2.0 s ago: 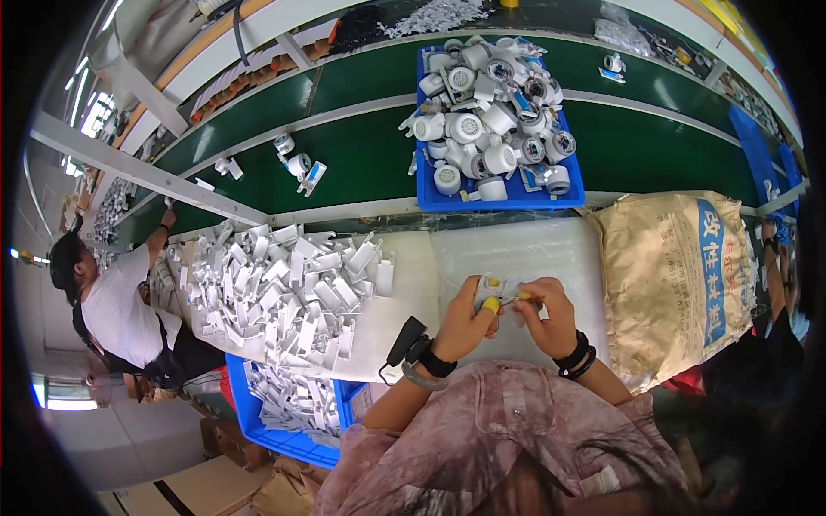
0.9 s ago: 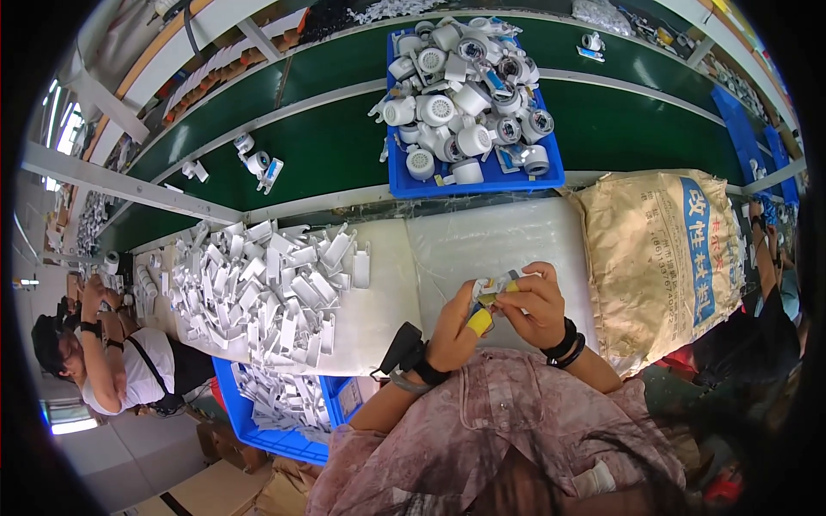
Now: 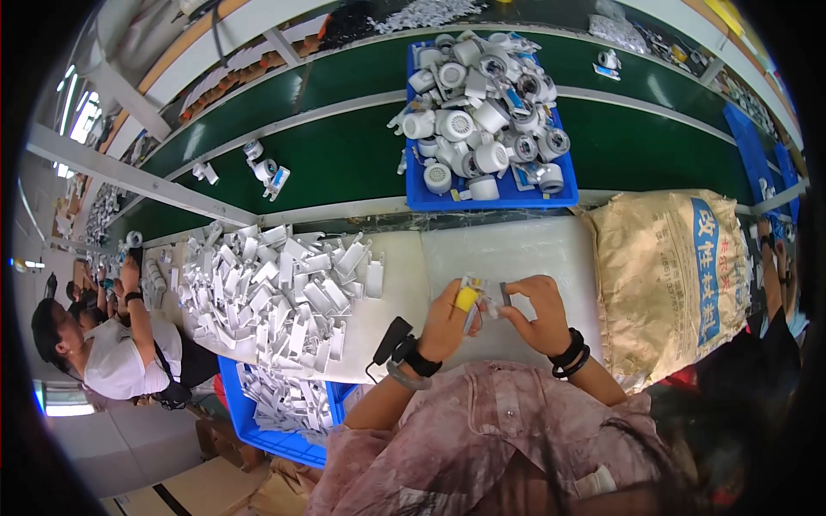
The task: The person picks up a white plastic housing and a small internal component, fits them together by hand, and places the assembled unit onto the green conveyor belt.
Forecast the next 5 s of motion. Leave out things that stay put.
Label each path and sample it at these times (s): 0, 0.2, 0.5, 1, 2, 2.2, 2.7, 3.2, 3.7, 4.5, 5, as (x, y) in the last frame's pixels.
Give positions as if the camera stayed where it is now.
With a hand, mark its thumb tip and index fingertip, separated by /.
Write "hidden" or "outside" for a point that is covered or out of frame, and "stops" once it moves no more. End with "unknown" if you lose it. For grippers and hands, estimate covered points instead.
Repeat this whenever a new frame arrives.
white plastic housing with blue-labelled handle: (485, 295) (360, 244) (243, 175) (231, 219) stops
white plastic housing with blue-labelled handle: (268, 174) (268, 174) (268, 174) (268, 174) (216, 166) (234, 170) (245, 179) stops
white plastic housing with blue-labelled handle: (416, 124) (416, 124) (416, 124) (416, 124) (416, 124) (416, 124) (416, 124) (420, 125) (460, 290) (467, 343) (454, 316)
left hand: (466, 294)/(477, 288) (392, 236)/(401, 232) (341, 180)/(342, 175) (276, 193)/(271, 194) (283, 185)/(276, 183) (288, 190)/(283, 186) (359, 162)/(349, 147) (418, 139)/(409, 117) (448, 312)/(457, 256) (462, 334)/(469, 290) (461, 327)/(462, 301)
right hand: (508, 308)/(509, 299) (515, 301)/(514, 292) (503, 312)/(503, 309) (507, 285)/(513, 308) (516, 291)/(523, 314) (515, 292)/(523, 315) (504, 289)/(514, 311) (496, 296)/(500, 308) (494, 257)/(461, 276) (482, 336)/(482, 336) (481, 331)/(484, 325)

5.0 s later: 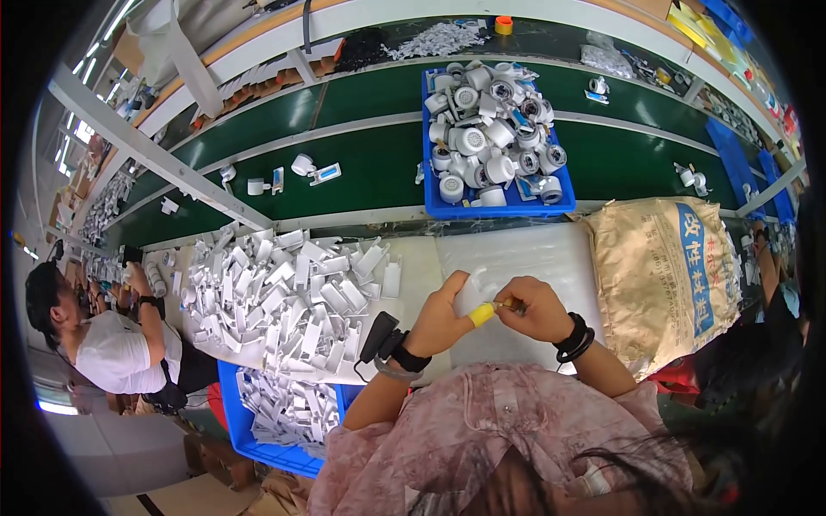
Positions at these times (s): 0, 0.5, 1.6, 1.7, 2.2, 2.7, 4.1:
white plastic housing with blue-labelled handle: (478, 294) (486, 290) (500, 293) (499, 294) (500, 296) (500, 298) (508, 307)
left hand: (483, 308)/(481, 285) (475, 294)/(485, 279) (490, 313)/(501, 290) (490, 314)/(501, 291) (494, 315)/(498, 294) (497, 314)/(503, 297) (506, 326)/(503, 294)
right hand: (500, 313)/(502, 307) (509, 299)/(509, 292) (512, 309)/(510, 302) (511, 308)/(510, 301) (509, 310)/(510, 303) (508, 309)/(510, 302) (516, 321)/(517, 313)

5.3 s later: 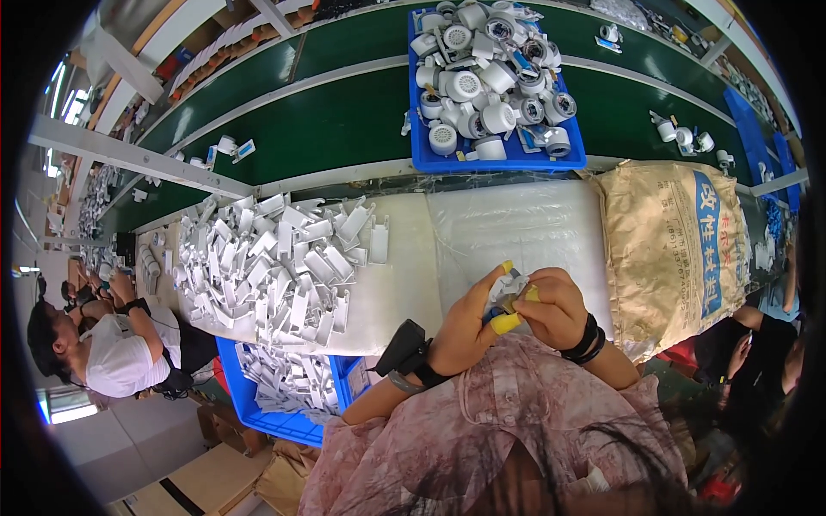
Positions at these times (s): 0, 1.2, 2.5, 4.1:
white plastic housing with blue-labelled handle: (507, 289) (499, 278) (395, 191) (288, 146)
left hand: (510, 317)/(501, 268) (491, 294)/(498, 274) (374, 188)/(383, 184) (505, 257)/(516, 259)
right hand: (517, 310)/(518, 304) (504, 296)/(506, 285) (505, 227)/(502, 207) (509, 277)/(507, 261)

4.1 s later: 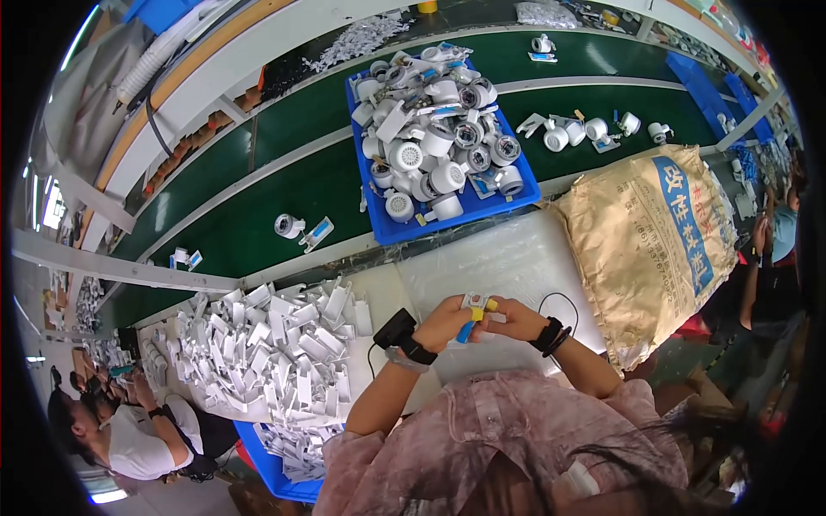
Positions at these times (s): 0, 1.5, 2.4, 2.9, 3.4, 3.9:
white plastic housing with blue-labelled handle: (475, 313) (478, 322) (482, 325) (452, 328) (330, 241) (309, 216)
white plastic housing with blue-labelled handle: (552, 135) (552, 135) (552, 135) (552, 135) (552, 135) (526, 141)
small thin metal tool: hidden hidden hidden (487, 326) (539, 141) hidden
left hand: (476, 310)/(488, 308) (477, 341)/(479, 316) (479, 339)/(481, 317) (436, 320)/(445, 312) (313, 249)/(316, 243) (366, 296)/(367, 281)
right hand: (486, 325)/(480, 311) (493, 333)/(491, 328) (494, 334)/(493, 331) (482, 320)/(480, 313) (525, 145)/(529, 138) (511, 144)/(511, 141)

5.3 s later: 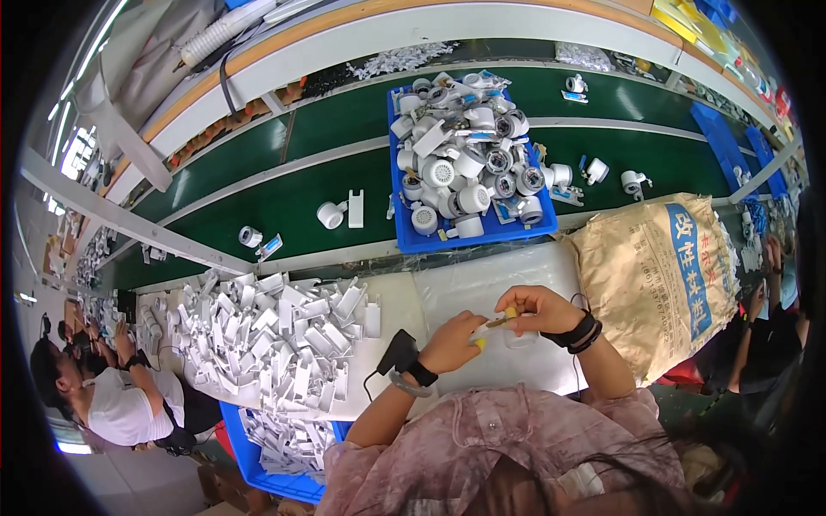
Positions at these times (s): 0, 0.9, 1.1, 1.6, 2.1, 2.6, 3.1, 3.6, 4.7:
white plastic housing with blue-labelled handle: (515, 329) (477, 344) (472, 328) (479, 328) (481, 332) (481, 332) (482, 323) (364, 246) (341, 228)
white plastic housing with blue-labelled handle: (563, 181) (563, 181) (563, 181) (563, 181) (563, 181) (563, 181) (563, 181) (563, 181) (520, 317)
small thin metal tool: (498, 321) (492, 329) (494, 321) hidden hidden hidden hidden hidden (531, 329)
left hand: (480, 344)/(486, 314) (472, 352)/(467, 329) (474, 339)/(469, 324) (474, 340)/(476, 319) (479, 347)/(483, 329) (483, 346)/(486, 328) (477, 340)/(482, 334) (344, 252)/(346, 243) (503, 337)/(511, 319)
right hand: (509, 323)/(500, 314) (508, 324)/(510, 322) (504, 325)/(507, 322) (497, 336)/(497, 330) (499, 338)/(498, 334) (498, 340)/(496, 335) (493, 340)/(490, 337) (574, 208)/(576, 192) (535, 318)/(527, 324)

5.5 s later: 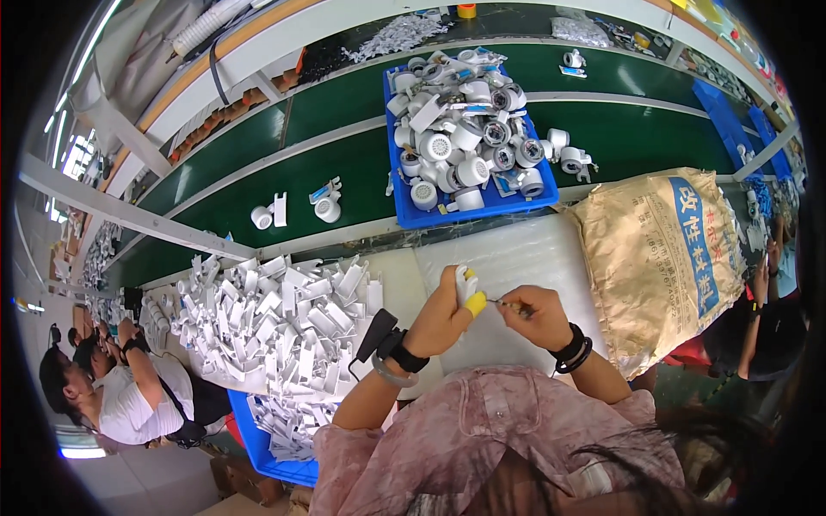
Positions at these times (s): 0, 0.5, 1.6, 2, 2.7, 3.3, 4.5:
white plastic housing with blue-labelled handle: (467, 289) (490, 291) (495, 298) (495, 300) (498, 301) (417, 257) (339, 149)
white plastic housing with blue-labelled handle: (573, 160) (573, 160) (573, 160) (573, 160) (573, 160) (573, 160) (533, 202)
small thin metal tool: (503, 303) (503, 297) hidden hidden hidden hidden (506, 265)
left hand: (477, 303)/(477, 281) (484, 299)/(492, 283) (485, 317)/(497, 289) (495, 321)/(496, 291) (493, 321)/(497, 295) (388, 247)/(392, 236) (495, 275)/(488, 243)
right hand: (502, 316)/(501, 308) (513, 300)/(512, 290) (508, 309)/(508, 303) (507, 309)/(508, 302) (508, 312)/(509, 306) (548, 224)/(549, 210) (555, 224)/(533, 203)

